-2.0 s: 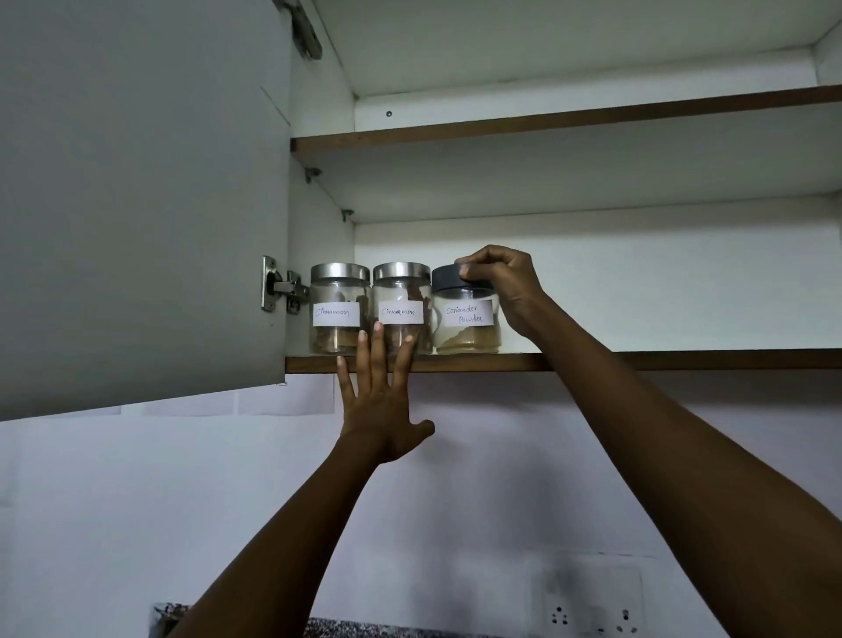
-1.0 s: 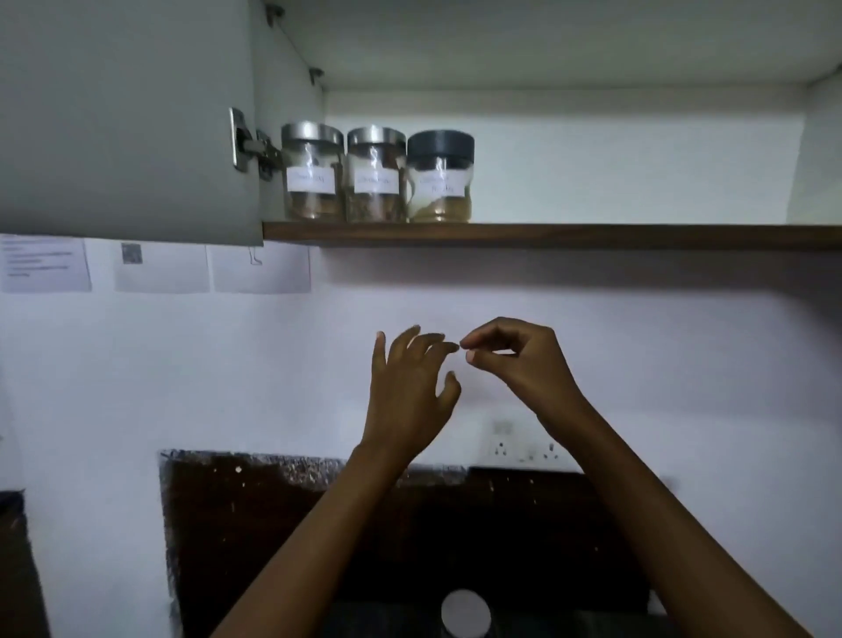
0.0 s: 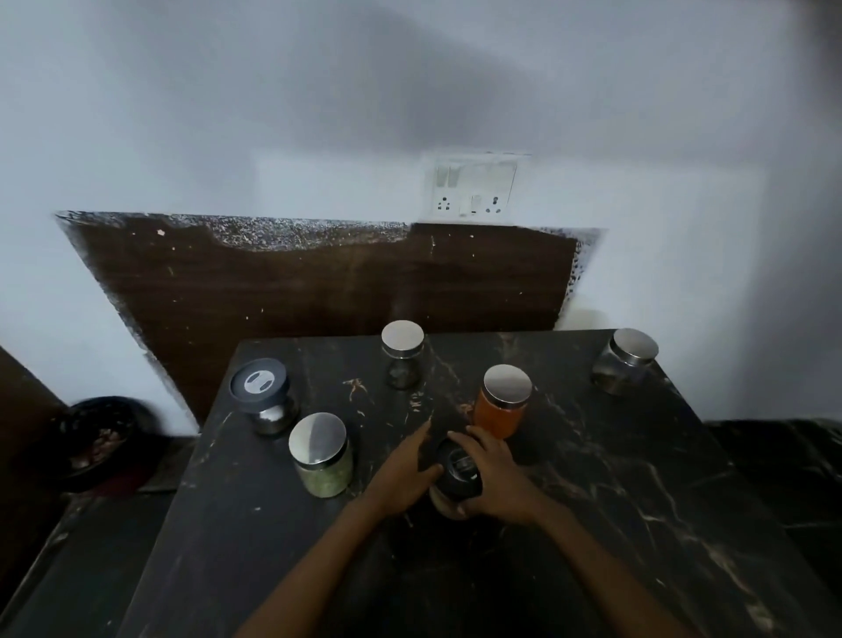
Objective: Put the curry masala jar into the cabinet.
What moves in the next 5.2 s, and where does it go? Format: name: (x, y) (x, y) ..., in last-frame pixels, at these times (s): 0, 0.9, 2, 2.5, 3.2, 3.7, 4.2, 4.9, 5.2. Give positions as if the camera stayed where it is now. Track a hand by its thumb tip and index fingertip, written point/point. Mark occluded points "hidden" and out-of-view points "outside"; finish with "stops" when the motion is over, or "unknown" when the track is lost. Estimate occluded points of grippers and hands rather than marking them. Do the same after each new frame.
garam masala jar with dark lid: (457, 479) (474, 418) (478, 380) (480, 372) (472, 357) (477, 229) outside outside outside
left hand: (439, 467)/(431, 418) (445, 389)/(462, 396) (462, 375)/(471, 378) (439, 366)/(489, 382) (437, 354)/(509, 380) (421, 237)/(496, 258) outside outside outside
right hand: (456, 508)/(449, 429) (490, 375)/(483, 375) (500, 343)/(497, 335) (498, 324)/(487, 323) (483, 310)/(482, 306) (497, 153)/(497, 150) outside outside outside

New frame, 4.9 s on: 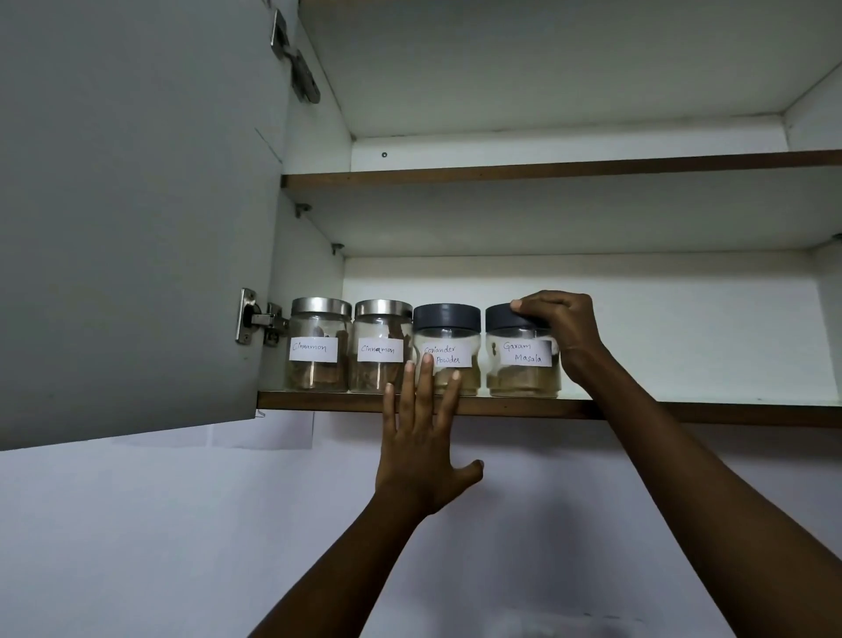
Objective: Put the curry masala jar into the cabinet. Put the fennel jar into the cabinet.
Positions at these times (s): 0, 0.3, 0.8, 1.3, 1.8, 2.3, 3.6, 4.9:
left hand: (481, 460)/(447, 367) (479, 460)/(448, 368) (480, 536)/(469, 460) outside outside outside outside outside
right hand: (511, 310)/(512, 313) (506, 312)/(505, 304) (527, 416)/(547, 372) outside outside outside outside outside

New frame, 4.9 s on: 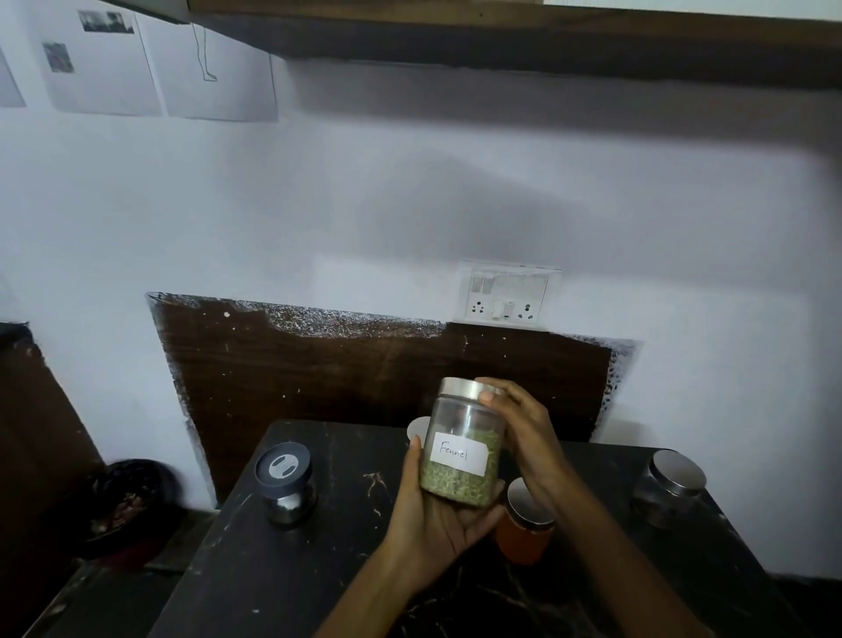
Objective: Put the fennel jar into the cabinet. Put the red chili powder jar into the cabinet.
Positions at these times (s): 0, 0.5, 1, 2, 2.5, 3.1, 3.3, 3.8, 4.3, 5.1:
green fennel jar with steel lid: (463, 442) (474, 411) (544, 76) outside outside outside outside hidden hidden hidden
red chili powder jar with steel lid: (526, 522) (526, 522) (526, 522) (526, 522) (526, 522) (526, 522) (526, 522) (526, 522) (526, 516) (533, 461)
left hand: (426, 435)/(484, 455) (441, 405)/(493, 422) (485, 87)/(551, 117) (504, 94)/outside (503, 92)/outside (506, 199)/(521, 155) (512, 299)/(525, 282) (506, 481)/(516, 472) (475, 501)/(487, 484) (528, 492)/(515, 466)
right hand: (478, 395)/(471, 385) (484, 365)/(482, 358) (596, 0)/(558, 21) outside outside (603, 136)/(629, 85) (579, 305)/(586, 264) (527, 508)/(532, 465) (517, 516)/(532, 467) (544, 406)/(530, 400)

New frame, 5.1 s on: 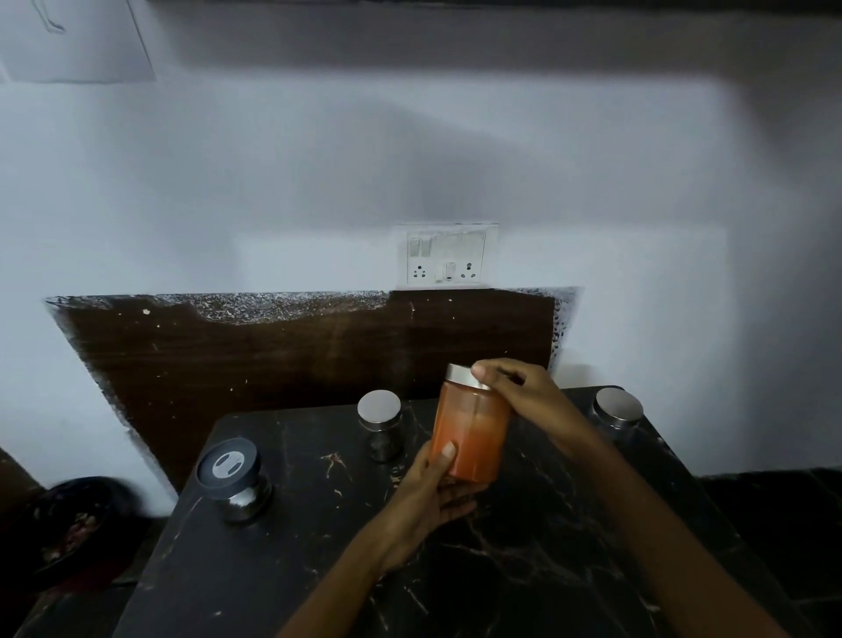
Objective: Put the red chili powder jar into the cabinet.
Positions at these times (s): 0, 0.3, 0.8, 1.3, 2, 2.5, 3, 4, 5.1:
red chili powder jar with steel lid: (471, 424) (463, 412) (457, 412) (463, 410) (461, 405) (464, 401) (471, 375) outside outside
left hand: (465, 456)/(459, 430) (437, 425)/(466, 442) (427, 420)/(462, 433) (443, 420)/(455, 416) (423, 417)/(494, 448) (420, 414)/(500, 444) (430, 382)/(511, 410) (599, 57)/outside outside
right hand: (476, 368)/(467, 361) (485, 359)/(464, 352) (476, 367)/(462, 353) (477, 360)/(463, 347) (483, 353)/(462, 341) (478, 345)/(462, 335) (482, 320)/(474, 307) outside outside

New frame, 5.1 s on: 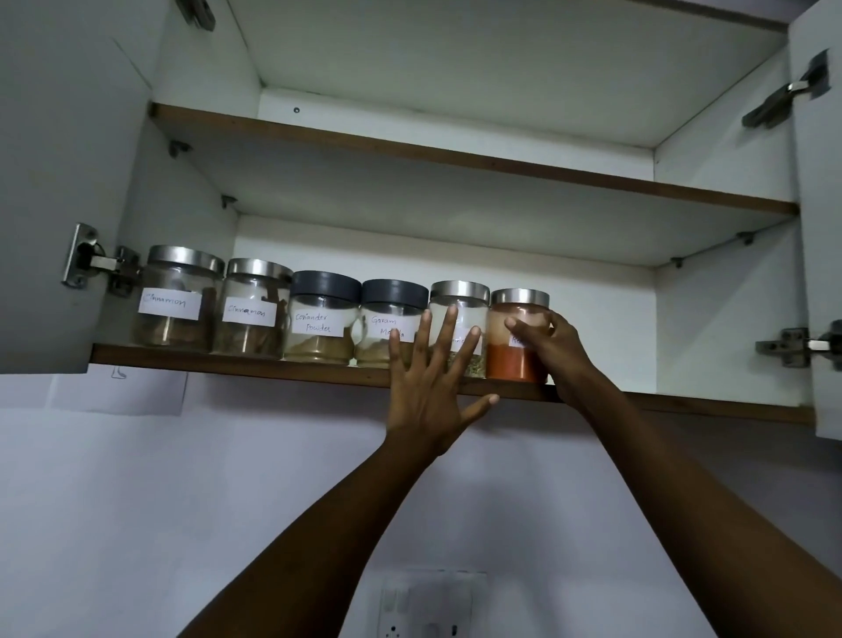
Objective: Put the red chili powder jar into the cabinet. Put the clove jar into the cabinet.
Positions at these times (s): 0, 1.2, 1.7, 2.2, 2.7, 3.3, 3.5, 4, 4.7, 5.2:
left hand: (498, 387)/(473, 324) outside outside outside outside outside outside outside outside outside
right hand: (506, 321)/(518, 313) outside outside outside outside outside outside outside outside outside

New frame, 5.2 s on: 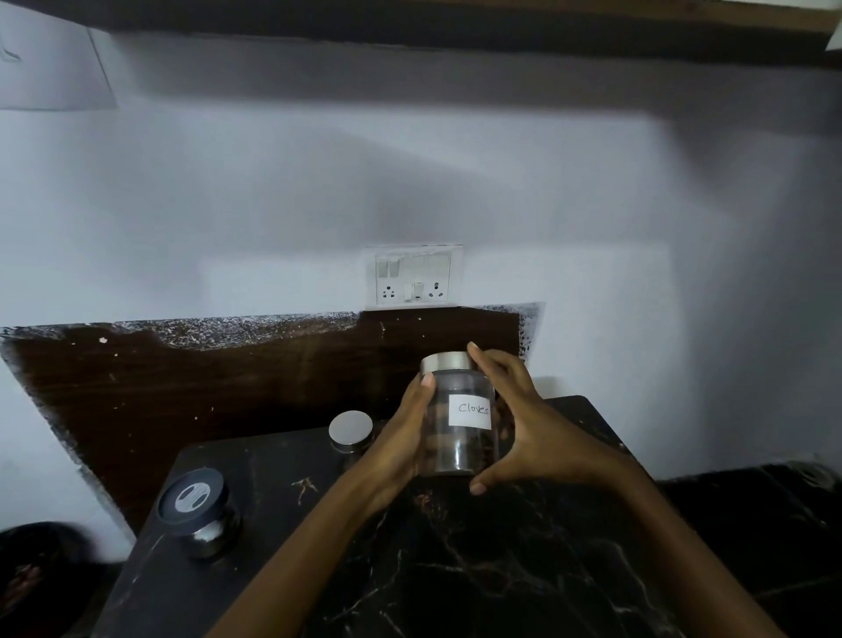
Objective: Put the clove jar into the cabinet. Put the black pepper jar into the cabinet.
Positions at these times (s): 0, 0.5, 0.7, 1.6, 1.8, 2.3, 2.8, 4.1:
clear cloves jar with steel lid: (457, 414) (458, 403) (494, 304) outside outside outside outside hidden
left hand: (433, 376)/(453, 373) (433, 363)/(457, 363) (456, 274)/(452, 248) (505, 48)/outside (501, 55)/outside (491, 70)/outside (491, 69)/outside (215, 522)/(183, 468)
right hand: (465, 486)/(471, 340) (466, 474)/(471, 329) (495, 388)/(519, 227) (604, 1)/outside (598, 6)/outside outside outside (233, 543)/(233, 492)

